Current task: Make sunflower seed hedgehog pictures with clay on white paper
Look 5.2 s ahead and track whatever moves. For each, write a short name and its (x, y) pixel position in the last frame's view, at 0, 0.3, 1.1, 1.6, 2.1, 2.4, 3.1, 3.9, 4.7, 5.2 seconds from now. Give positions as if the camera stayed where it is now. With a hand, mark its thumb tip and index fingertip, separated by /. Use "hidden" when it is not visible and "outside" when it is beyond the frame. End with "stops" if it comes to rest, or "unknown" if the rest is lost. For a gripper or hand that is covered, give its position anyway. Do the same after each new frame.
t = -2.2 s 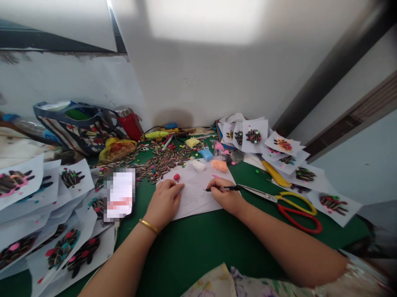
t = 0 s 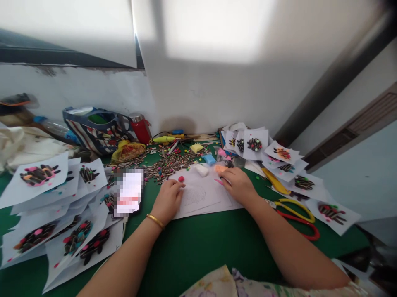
bag of white clay: (202, 171) (202, 171) (201, 169) (193, 184) (196, 188) (196, 188) (196, 191) (197, 191) stops
left hand: (182, 190)/(186, 187) (179, 186)/(181, 187) (181, 189)/(184, 188) (183, 188)/(184, 184) (187, 190)/(190, 185) (189, 192)/(190, 188) (191, 194)/(192, 193) (192, 195)/(193, 191) (190, 193)/(191, 191) (187, 188)/(188, 189)
right hand: (224, 179)/(219, 176) (210, 178)/(206, 179) (200, 172)/(205, 166) (194, 189)/(193, 179) (198, 195)/(194, 185) (198, 195)/(195, 186) (197, 196)/(195, 189) stops

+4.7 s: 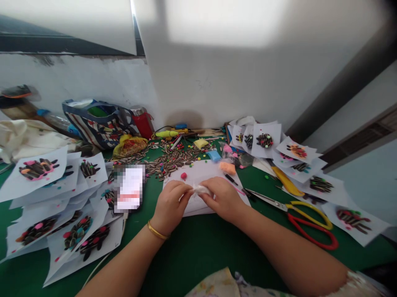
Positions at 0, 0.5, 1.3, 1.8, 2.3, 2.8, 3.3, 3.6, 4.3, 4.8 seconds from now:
bag of white clay: (200, 190) (200, 188) (199, 189) (214, 170) (217, 172) stops
small piece of white clay: hidden (187, 186) (188, 187) (185, 179) (187, 187) (194, 190) (197, 196) (200, 197) (197, 194) (195, 191)
left hand: (192, 192)/(193, 190) (188, 187)/(189, 188) (191, 188)/(191, 185) (184, 180)/(187, 176) (191, 187)/(188, 190) (196, 193)/(198, 188) (200, 198)/(200, 199) (202, 199)/(205, 203) (201, 198)/(201, 197) (197, 193)/(198, 194)
right hand: (200, 194)/(199, 190) (200, 193)/(199, 188) (200, 194)/(199, 184) (215, 174)/(211, 166) (202, 191)/(198, 178) (197, 201)/(193, 191) (198, 201)/(193, 194) (197, 203)/(198, 198) (198, 202)/(194, 191) (199, 200)/(194, 188)

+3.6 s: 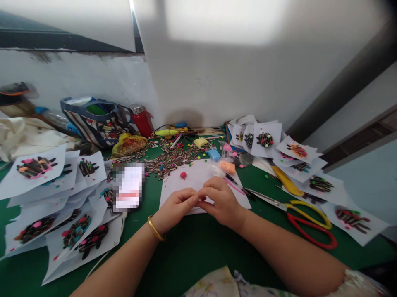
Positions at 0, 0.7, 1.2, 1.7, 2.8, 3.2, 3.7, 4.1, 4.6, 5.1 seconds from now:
small piece of white clay: (199, 196) (196, 193) (194, 191) (193, 188) (191, 188) (193, 191) (190, 189) (193, 190) (196, 194) (196, 192)
left hand: (201, 198)/(205, 202) (200, 197)/(200, 196) (196, 192)/(198, 193) (196, 191)/(198, 187) (194, 189)/(198, 189) (196, 192)/(198, 190) (191, 187)/(196, 194) (194, 189)/(197, 193) (199, 196)/(200, 198) (200, 196)/(201, 200)
right hand: (196, 202)/(197, 198) (197, 201)/(193, 190) (198, 199)/(193, 187) (197, 201)/(193, 188) (196, 201)/(192, 188) (197, 201)/(192, 188) (196, 201)/(193, 187) (197, 199)/(193, 187) (198, 199)/(194, 194) (199, 197)/(193, 190)

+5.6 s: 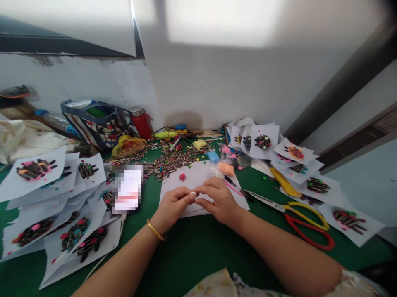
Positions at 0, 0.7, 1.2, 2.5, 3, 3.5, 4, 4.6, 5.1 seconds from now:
left hand: (197, 195)/(197, 199) (198, 197)/(197, 202) (199, 199)/(198, 202) (196, 194)/(195, 197) (196, 197)/(197, 191) stops
right hand: (197, 201)/(194, 192) (196, 202)/(192, 194) (195, 205)/(191, 195) (199, 197)/(195, 191) (199, 194)/(199, 196) (198, 196)/(196, 192) (199, 196)/(200, 200) (199, 197)/(198, 199) (198, 197)/(195, 195)

